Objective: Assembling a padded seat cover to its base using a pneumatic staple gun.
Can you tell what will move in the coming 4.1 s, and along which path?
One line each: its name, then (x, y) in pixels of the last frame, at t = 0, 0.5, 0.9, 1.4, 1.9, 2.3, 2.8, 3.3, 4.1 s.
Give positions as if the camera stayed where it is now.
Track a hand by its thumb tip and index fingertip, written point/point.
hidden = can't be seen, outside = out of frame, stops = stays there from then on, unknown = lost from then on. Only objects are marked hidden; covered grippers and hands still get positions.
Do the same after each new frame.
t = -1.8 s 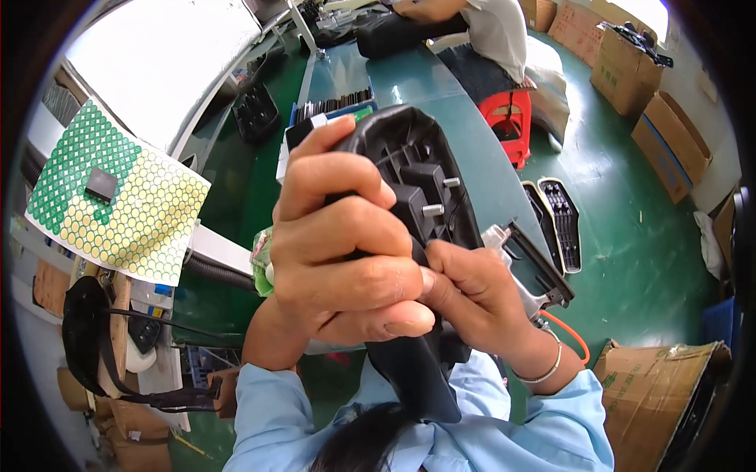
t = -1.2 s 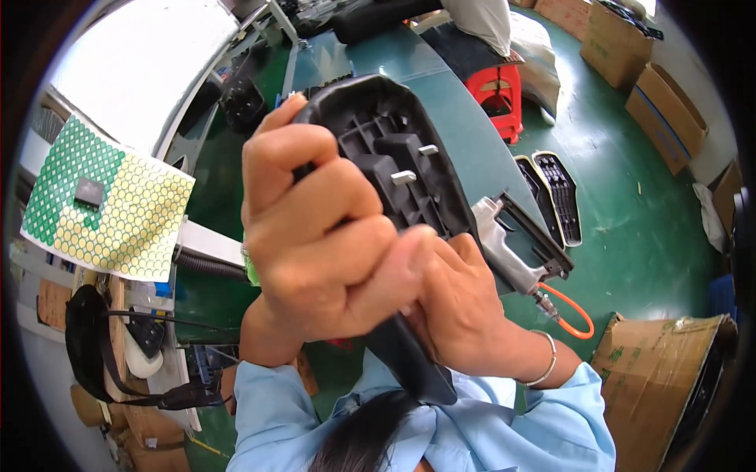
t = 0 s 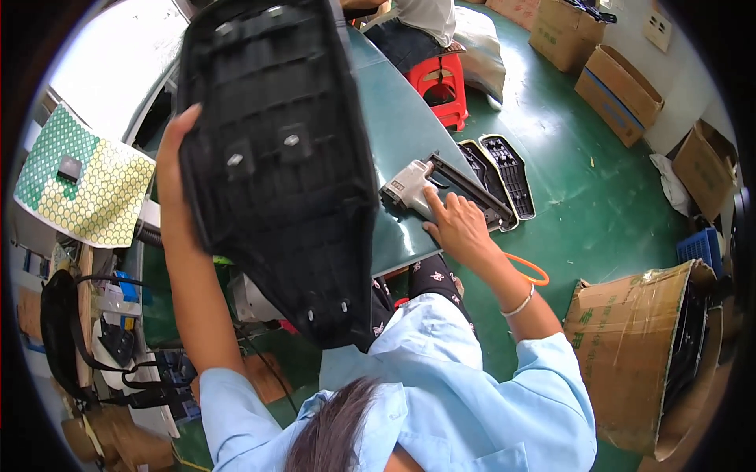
black padded seat with ribbed plastic base: (281, 165) (358, 232) (369, 237) (362, 243) (357, 253) (369, 237) (426, 203) (425, 205) (365, 223)
gray pneumatic staple gun: (439, 195) (538, 194) (507, 203) (502, 220) (474, 269) (471, 277) (494, 243) (478, 248) (447, 262)
left hand: (199, 110)/(236, 99) (377, 178)/(391, 134) (392, 192)/(408, 140) (394, 183)/(406, 134) (400, 186)/(408, 138) (427, 161)/(425, 113) (460, 112)/(442, 79) (463, 106)/(428, 77) (342, 251)/(346, 191)
right hand: (427, 227)/(432, 189) (531, 231)/(537, 201) (509, 231)/(518, 220) (500, 249)/(508, 250) (474, 303)/(482, 290) (467, 318)/(473, 300) (487, 275)/(499, 268) (469, 283)/(477, 277) (442, 300)/(449, 290)

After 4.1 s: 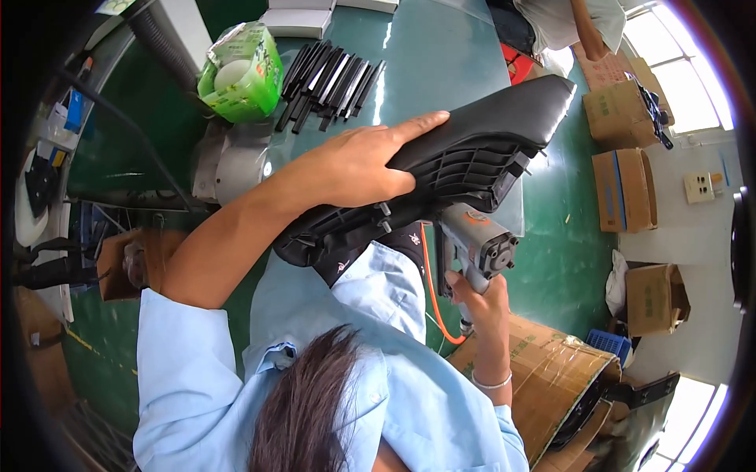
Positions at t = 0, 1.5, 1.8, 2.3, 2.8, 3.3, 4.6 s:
black padded seat with ribbed plastic base: (437, 165) (517, 99) (523, 110) (513, 106) (489, 98) (488, 99) (456, 76)
gray pneumatic staple gun: (475, 248) (474, 284) (454, 263) (464, 261) (453, 265) (453, 272) (458, 274)
left hand: (395, 179)/(432, 118) (453, 122)/(473, 55) (466, 132)/(495, 65) (447, 132)/(469, 60) (420, 134)/(420, 56) (431, 135)/(433, 57) (408, 138)/(371, 66)
right hand: (448, 279)/(454, 271) (448, 307)/(458, 297) (433, 290)/(449, 268) (438, 292)/(436, 274) (433, 297)/(427, 278) (444, 305)/(453, 275) (435, 297)/(435, 272)

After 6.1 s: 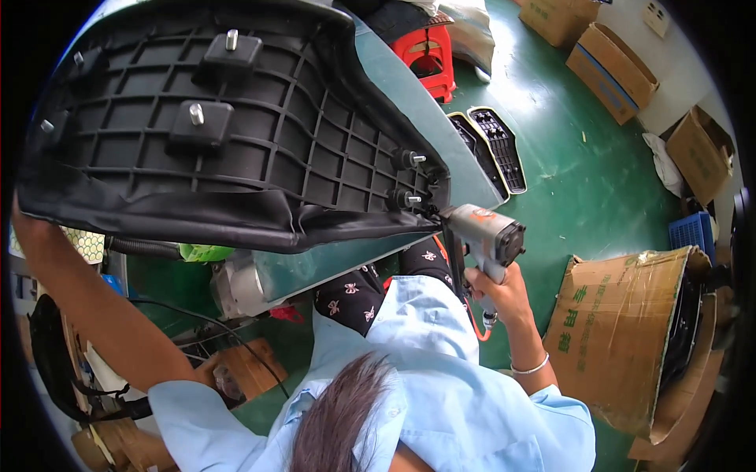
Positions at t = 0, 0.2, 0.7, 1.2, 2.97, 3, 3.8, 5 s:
black padded seat with ribbed plastic base: (224, 136) (281, 117) (349, 213) (348, 219) (363, 179) (363, 179) (348, 191) (342, 215)
gray pneumatic staple gun: (482, 242) (519, 229) (551, 251) (541, 238) (498, 234) (495, 234) (482, 240) (439, 289)
right hand: (470, 273)/(470, 257) (505, 251)/(501, 237) (532, 269)/(530, 252) (525, 264)/(526, 261) (492, 262)/(484, 248) (490, 261)/(482, 247) (471, 281)/(471, 262) (428, 331)/(438, 315)

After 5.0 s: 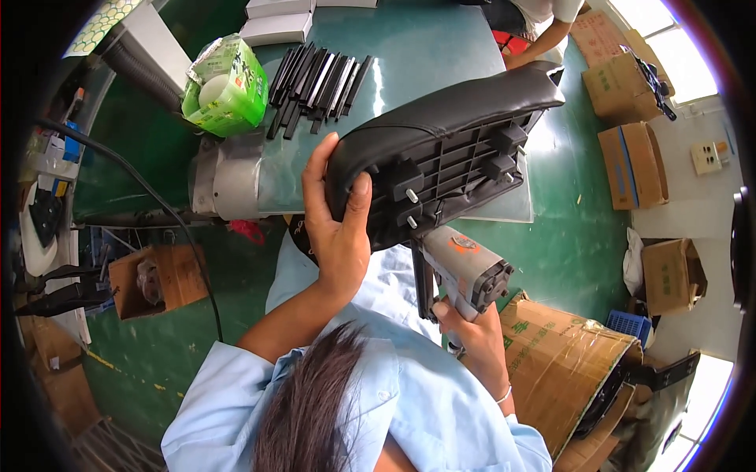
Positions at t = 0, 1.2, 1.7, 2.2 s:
black padded seat with ribbed plastic base: (437, 153) (436, 146) (476, 95) (547, 106)
gray pneumatic staple gun: (461, 271) (441, 281) (498, 272) (485, 248)
left hand: (362, 173)/(334, 134) (536, 85)/(497, 76) outside unknown
right hand: (436, 309)/(444, 295) (421, 321)/(422, 296) (467, 299)/(474, 284) (460, 282)/(466, 269)

